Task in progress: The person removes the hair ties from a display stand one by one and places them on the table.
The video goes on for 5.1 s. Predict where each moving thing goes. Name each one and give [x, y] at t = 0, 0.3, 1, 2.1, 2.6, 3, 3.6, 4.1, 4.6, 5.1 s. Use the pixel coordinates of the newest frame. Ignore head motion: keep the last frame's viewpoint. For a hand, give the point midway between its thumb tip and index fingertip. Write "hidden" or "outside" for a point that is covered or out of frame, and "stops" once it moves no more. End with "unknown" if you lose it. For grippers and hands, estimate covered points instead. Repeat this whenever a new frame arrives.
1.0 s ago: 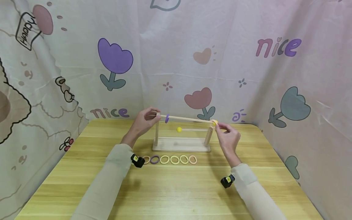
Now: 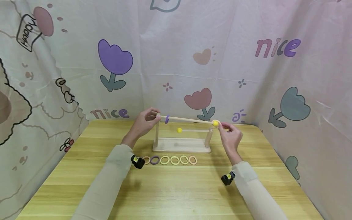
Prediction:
peach hair tie: [216, 124] [218, 124] [221, 133] [204, 155] [202, 157] [202, 158] stops
right hand: [219, 124] [220, 124] [223, 134] [204, 154] [202, 157] [201, 158] [201, 159] [201, 159] [200, 152] [194, 144]

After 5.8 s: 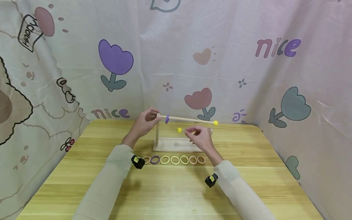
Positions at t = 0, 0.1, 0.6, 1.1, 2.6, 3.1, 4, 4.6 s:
purple hair tie: [167, 120] [167, 120] [167, 120] [167, 120] [171, 120] [178, 120] [190, 121] [199, 123]
right hand: [182, 132] [181, 132] [173, 127] [166, 124] [167, 121] [174, 122] [187, 124] [195, 124]

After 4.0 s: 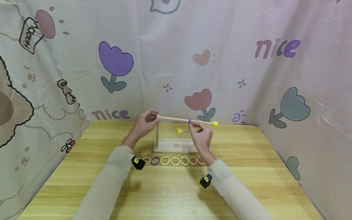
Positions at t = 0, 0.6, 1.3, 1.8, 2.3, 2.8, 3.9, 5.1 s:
purple hair tie: [190, 122] [199, 123] [205, 124] [210, 124] [213, 123] [215, 124] [216, 124] [220, 134]
right hand: [187, 124] [195, 124] [202, 125] [208, 125] [212, 124] [216, 124] [219, 124] [221, 133]

